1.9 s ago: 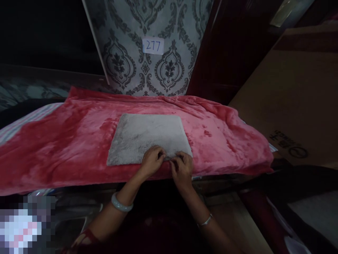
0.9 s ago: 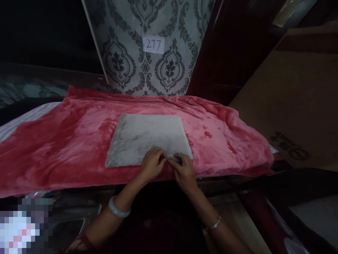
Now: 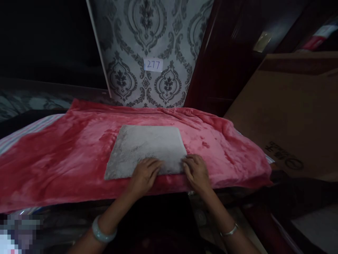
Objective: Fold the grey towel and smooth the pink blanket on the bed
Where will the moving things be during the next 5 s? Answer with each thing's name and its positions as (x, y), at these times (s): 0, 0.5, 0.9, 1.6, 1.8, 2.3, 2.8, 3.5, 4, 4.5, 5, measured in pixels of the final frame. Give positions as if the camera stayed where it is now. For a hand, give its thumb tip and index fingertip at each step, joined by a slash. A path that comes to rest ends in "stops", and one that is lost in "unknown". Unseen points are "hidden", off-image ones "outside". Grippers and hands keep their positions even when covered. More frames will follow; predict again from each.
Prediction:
left hand: (157, 167)/(163, 161) (143, 159)/(139, 146) (142, 139)/(140, 130) (135, 147)/(135, 137) (125, 155)/(125, 147) (122, 160)/(124, 153) (120, 157)/(125, 151) (128, 158)/(128, 148) (135, 133)/(137, 128) (139, 134)/(137, 129) (127, 133)/(124, 129)
right hand: (183, 162)/(179, 159) (159, 161)/(158, 148) (149, 138)/(150, 130) (162, 136)/(165, 130) (150, 133)/(152, 126) (134, 139)/(137, 131) (182, 137)/(186, 132) (166, 159)/(170, 148) (152, 137)/(153, 128) (168, 133)/(171, 129) (177, 141)/(179, 133)

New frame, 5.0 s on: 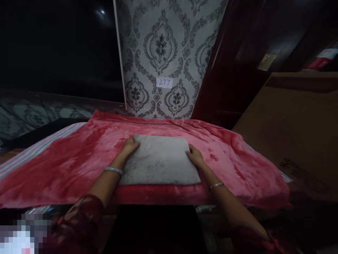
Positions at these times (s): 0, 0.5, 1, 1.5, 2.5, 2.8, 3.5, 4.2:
folded grey towel: (161, 159) (160, 158) (163, 143) (158, 161) (161, 162) stops
left hand: (139, 142)/(136, 138) (142, 134)/(138, 135) (127, 148)/(130, 141) (143, 153)/(142, 143) (150, 159)/(148, 148) (150, 159)/(148, 149) (153, 164)/(153, 153) (143, 178)/(143, 165)
right hand: (185, 152)/(187, 144) (182, 145)/(182, 146) (196, 153)/(193, 148) (168, 152)/(166, 142) (159, 151)/(160, 141) (167, 152)/(168, 143) (162, 170)/(163, 158) (157, 155)/(157, 145)

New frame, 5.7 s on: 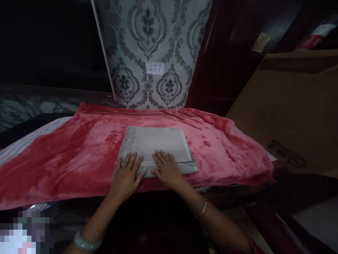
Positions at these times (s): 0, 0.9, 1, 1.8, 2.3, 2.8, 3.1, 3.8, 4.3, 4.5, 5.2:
folded grey towel: (156, 151) (157, 150) (157, 151) (152, 143) (152, 148) stops
left hand: (144, 171)/(143, 157) (114, 174)/(125, 158) (114, 173)/(125, 157) (122, 121)/(122, 120) (150, 138)/(147, 130) (140, 135)/(137, 130) (137, 136)/(135, 130) (138, 135)/(137, 130) (141, 146)/(143, 138) (142, 147)/(142, 139) (132, 152)/(131, 143)
right hand: (153, 170)/(153, 155) (194, 170)/(188, 155) (194, 168)/(187, 155) (180, 123)/(179, 125) (156, 136)/(157, 129) (155, 141)/(156, 133) (147, 134)/(146, 128) (175, 136)/(176, 131) (144, 156)/(145, 146) (165, 155)/(168, 145) (184, 158)/(183, 150)

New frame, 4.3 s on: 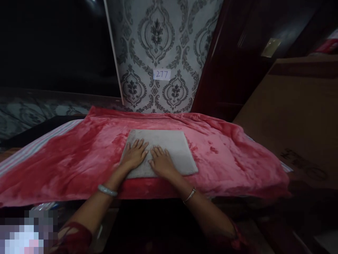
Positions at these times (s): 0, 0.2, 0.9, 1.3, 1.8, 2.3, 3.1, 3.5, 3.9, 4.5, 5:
folded grey towel: (158, 152) (158, 152) (158, 152) (156, 153) (158, 155) (159, 155) (157, 150) (153, 146) (153, 159) stops
left hand: (147, 149)/(148, 141) (147, 151)/(148, 143) (137, 156)/(137, 146) (130, 144)/(125, 140) (133, 145)/(130, 148) (132, 144)/(131, 145) (126, 146)/(127, 147) (126, 152)/(126, 147) (144, 170)/(144, 167) stops
right hand: (150, 160)/(151, 150) (170, 160)/(173, 150) (190, 164)/(189, 155) (187, 154)/(188, 145) (185, 146)/(187, 143) (180, 145)/(179, 144) (177, 126)/(172, 120) (172, 116)/(168, 109) (156, 149)/(153, 141) (169, 156)/(168, 146) (159, 147)/(158, 137)

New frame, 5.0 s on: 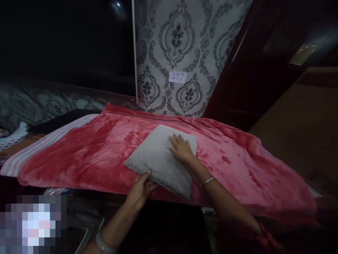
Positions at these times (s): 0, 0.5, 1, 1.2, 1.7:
left hand: (154, 171)/(151, 168) (151, 170)/(149, 167) (143, 166)/(142, 165) stops
right hand: (169, 148)/(168, 138) (157, 149)/(155, 139) (154, 147)/(152, 139) (164, 145)/(164, 136) (193, 148)/(196, 140)

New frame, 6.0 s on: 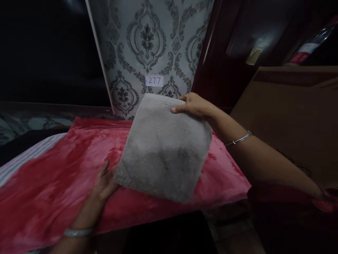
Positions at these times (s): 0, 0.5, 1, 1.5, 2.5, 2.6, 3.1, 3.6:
folded grey towel: (164, 148) (183, 150) (163, 173) (164, 169) stops
left hand: (112, 157)/(126, 158) (145, 160)/(144, 156) unknown
right hand: (170, 112)/(174, 109) (197, 101)/(202, 101) (186, 158)/(190, 162) unknown

